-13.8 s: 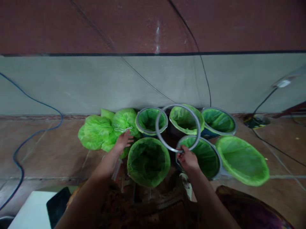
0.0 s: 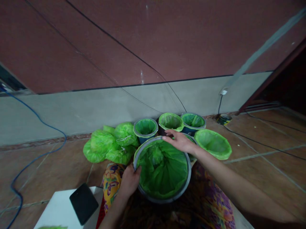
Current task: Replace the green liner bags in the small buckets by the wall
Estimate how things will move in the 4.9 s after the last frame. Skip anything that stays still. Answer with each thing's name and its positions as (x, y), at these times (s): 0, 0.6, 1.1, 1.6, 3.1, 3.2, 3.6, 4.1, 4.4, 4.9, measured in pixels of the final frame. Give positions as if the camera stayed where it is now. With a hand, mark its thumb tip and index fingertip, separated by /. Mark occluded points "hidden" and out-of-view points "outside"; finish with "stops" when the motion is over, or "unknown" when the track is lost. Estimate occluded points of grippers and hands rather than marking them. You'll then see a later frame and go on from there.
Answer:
grey plastic rim ring: (162, 169) (160, 186) (161, 185) (166, 179) (151, 156) (152, 154) stops
small bucket with green liner: (162, 171) (160, 186) (161, 186) (166, 181) (151, 157) stops
green liner bag: (162, 169) (160, 186) (161, 185) (165, 180) (151, 155) stops
left hand: (139, 166)/(141, 168) (145, 167)/(145, 166) (147, 158)/(146, 161) (140, 169)/(140, 171) unknown
right hand: (162, 139)/(163, 134) (169, 155)/(168, 155) (155, 152)/(160, 156) (171, 148)/(173, 151) (163, 147)/(162, 146) (165, 148)/(164, 146) (163, 166)/(160, 166) (157, 168)/(156, 168) stops

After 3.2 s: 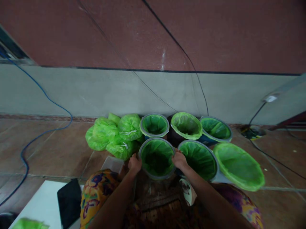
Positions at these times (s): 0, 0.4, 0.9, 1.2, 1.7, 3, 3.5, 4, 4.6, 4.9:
grey plastic rim ring: (157, 158) (158, 158) (157, 158) (157, 159) (156, 159) (195, 149) (199, 157) stops
right hand: (174, 157)/(173, 153) (167, 179)/(164, 177) (160, 179)/(158, 178) (160, 179)/(158, 180) (160, 179)/(158, 180) (184, 161)/(182, 162) (180, 164)/(178, 161) unknown

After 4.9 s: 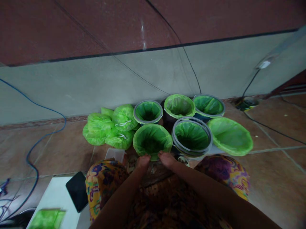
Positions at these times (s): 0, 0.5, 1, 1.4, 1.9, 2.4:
small bucket with green liner: (153, 143) (148, 145) (148, 144) (148, 144) (145, 146) (145, 146)
green liner bag: (153, 141) (148, 143) (148, 142) (147, 143) (145, 144) (144, 144)
left hand: (147, 160)/(150, 160) (136, 157)/(138, 154) (149, 162)/(150, 161) (146, 162)/(148, 161) (141, 162)/(143, 157) (146, 164)/(147, 164)

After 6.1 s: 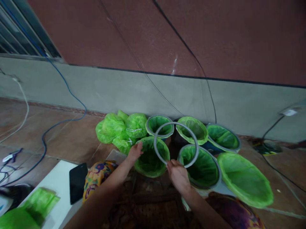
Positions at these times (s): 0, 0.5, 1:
grey plastic rim ring: (176, 145) (151, 152) (150, 153)
left hand: (141, 143)/(143, 146) (135, 139)/(138, 143) (136, 140)/(138, 143)
right hand: (169, 166)/(167, 166) (167, 154)/(171, 148) (168, 152)/(169, 150)

